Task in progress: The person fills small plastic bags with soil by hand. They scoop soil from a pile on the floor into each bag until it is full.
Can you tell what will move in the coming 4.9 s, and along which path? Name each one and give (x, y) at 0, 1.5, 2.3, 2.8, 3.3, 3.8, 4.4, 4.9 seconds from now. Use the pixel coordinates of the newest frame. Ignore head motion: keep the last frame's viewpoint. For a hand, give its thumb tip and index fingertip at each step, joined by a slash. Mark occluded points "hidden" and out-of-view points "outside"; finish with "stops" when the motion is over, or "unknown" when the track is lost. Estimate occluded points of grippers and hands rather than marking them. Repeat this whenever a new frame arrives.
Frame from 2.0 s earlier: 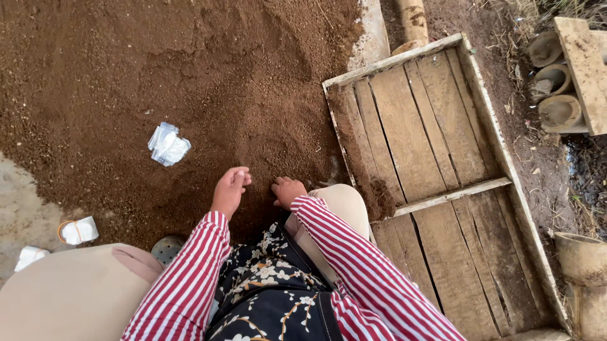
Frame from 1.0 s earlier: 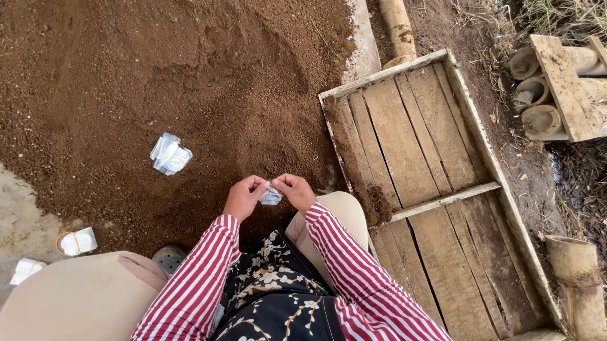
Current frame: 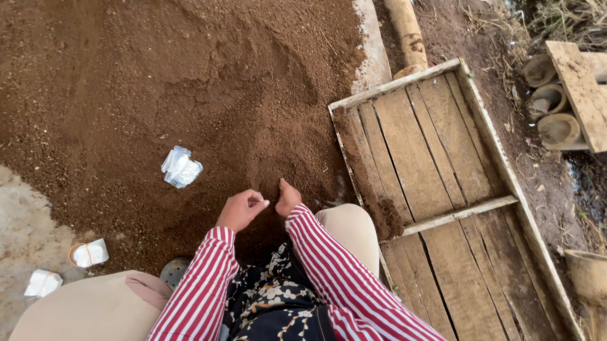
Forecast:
small clear plastic bag: (260, 202) (262, 189) (275, 191) (251, 190) (245, 193) (259, 195) (259, 193) (246, 193)
left hand: (265, 205)/(261, 204) (264, 198)/(263, 196) (275, 200)/(275, 198) (239, 178)/(254, 186) (231, 180)/(246, 187) (243, 180)/(259, 189) (240, 176)/(258, 186) (227, 183)/(243, 184)
right hand: (283, 176)/(275, 176) (287, 143)/(276, 146) (272, 185)/(269, 176) (282, 174)/(279, 172) (279, 156)/(267, 155) (293, 145)/(271, 160) (264, 166)/(258, 160) (278, 179)/(278, 176)

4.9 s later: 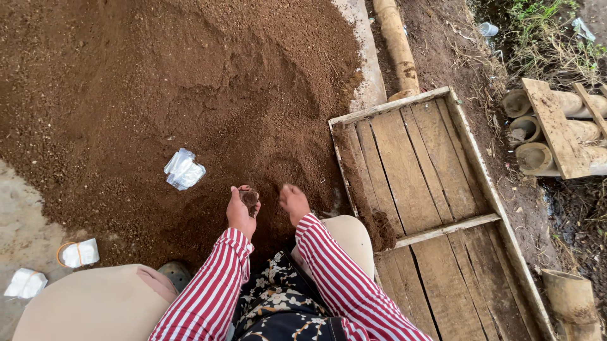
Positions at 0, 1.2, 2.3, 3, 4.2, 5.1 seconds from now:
small clear plastic bag: (249, 199) (262, 196) hidden hidden hidden hidden
left hand: (232, 189)/(248, 191) (239, 186)/(256, 178) (186, 187)/(182, 184) (178, 180)/(173, 179) (267, 202)/(266, 197) (268, 196)/(275, 217)
right hand: (280, 187)/(280, 186) (270, 193)/(266, 185) (367, 206)/(369, 205) (355, 203)/(367, 188) (268, 200)/(268, 198) (272, 198)/(268, 207)

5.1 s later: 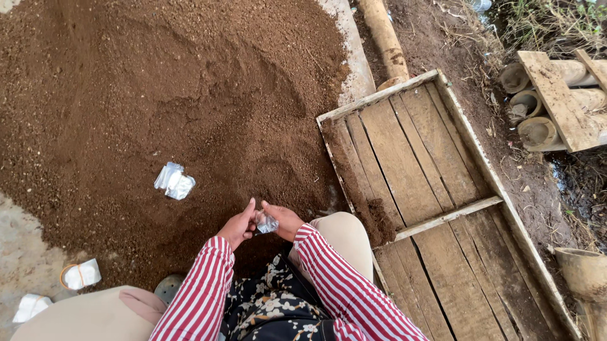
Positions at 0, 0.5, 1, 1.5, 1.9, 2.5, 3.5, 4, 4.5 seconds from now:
small clear plastic bag: (267, 224) (256, 226) (262, 220) (262, 214) (258, 206) (257, 210) (236, 206) (241, 207) (252, 207)
left hand: (255, 201)/(265, 222) (258, 221)/(261, 219) (262, 217)/(259, 220) (264, 214)/(261, 214) (256, 210)/(254, 210) (259, 211)/(260, 209) (220, 195)/(237, 198) (226, 193)/(243, 197) (240, 192)/(255, 200)
right hand: (260, 203)/(258, 213) (275, 180)/(268, 182) (271, 161)/(259, 170) (266, 163)/(252, 189) (277, 174)/(269, 178) (266, 166)/(250, 173) (281, 194)/(278, 198) (265, 164)/(254, 172) (268, 164)/(255, 191)

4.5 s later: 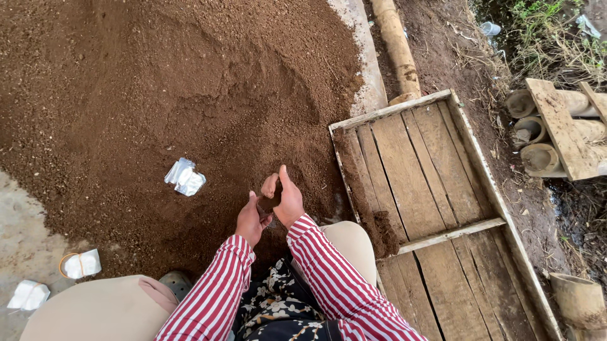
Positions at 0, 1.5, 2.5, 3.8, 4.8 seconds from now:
small clear plastic bag: (263, 207) (368, 194) hidden hidden hidden
small clear plastic bag: (263, 221) (263, 221) (275, 218) (275, 211) (267, 202)
left hand: (252, 192)/(265, 200) (251, 186)/(260, 182) (273, 217)/(270, 217) (271, 197)/(273, 200) (266, 206)/(265, 210)
right hand: (287, 166)/(272, 192) (367, 193)/(365, 192) (335, 200)/(339, 195) (275, 198)/(272, 198) (289, 162)/(279, 163)

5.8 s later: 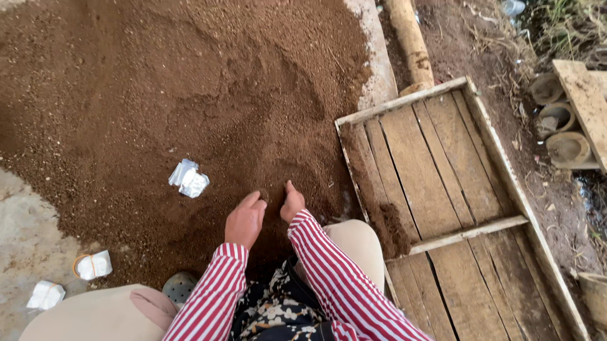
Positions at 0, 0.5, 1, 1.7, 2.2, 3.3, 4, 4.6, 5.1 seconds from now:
small clear plastic bag: (262, 197) (269, 203) (279, 198) (249, 202) (258, 206) (246, 207) (254, 207) (275, 202) (382, 199)
left hand: (265, 206)/(263, 206) (273, 209)/(270, 211) (278, 212)/(278, 207) (233, 187)/(249, 192) (246, 191)/(259, 201) (227, 196)/(244, 199) (237, 195)/(254, 202) (249, 195)/(253, 189) (208, 192)/(203, 187)
right hand: (288, 176)/(283, 179) (286, 163)/(268, 180) (281, 202)/(272, 186) (289, 195)/(282, 200) (292, 158)/(270, 178) (280, 195)/(278, 192) (270, 181)/(255, 174) (287, 194)/(282, 190) (380, 197)/(379, 198)

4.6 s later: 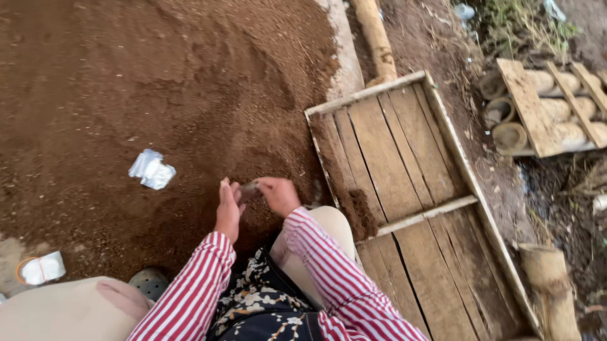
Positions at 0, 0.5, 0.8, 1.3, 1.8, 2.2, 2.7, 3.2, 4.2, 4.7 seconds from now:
small clear plastic bag: (249, 190) (352, 187) hidden hidden hidden hidden hidden hidden hidden hidden
small clear plastic bag: hidden hidden hidden hidden (181, 159) (176, 169) (202, 157) (230, 201) (236, 197) (238, 189)
small clear plastic bag: hidden hidden hidden hidden hidden hidden (193, 175) (201, 162) stops
left hand: (222, 183)/(226, 178) (178, 182)/(172, 178) (146, 199)/(137, 201) (156, 179)/(151, 181) (175, 166)/(163, 157) (164, 181)/(158, 170) (183, 187)/(177, 178) (220, 193)/(221, 192) (241, 200)/(237, 203) (238, 197)/(237, 202)
right hand: (260, 183)/(255, 179) (350, 185)/(349, 186) (342, 187)/(346, 190) (344, 185)/(351, 175) (243, 170)/(252, 146) (209, 163)/(209, 158) (208, 153)/(213, 143) (232, 189)/(230, 192) (281, 188)/(271, 188) (254, 147)/(243, 151)

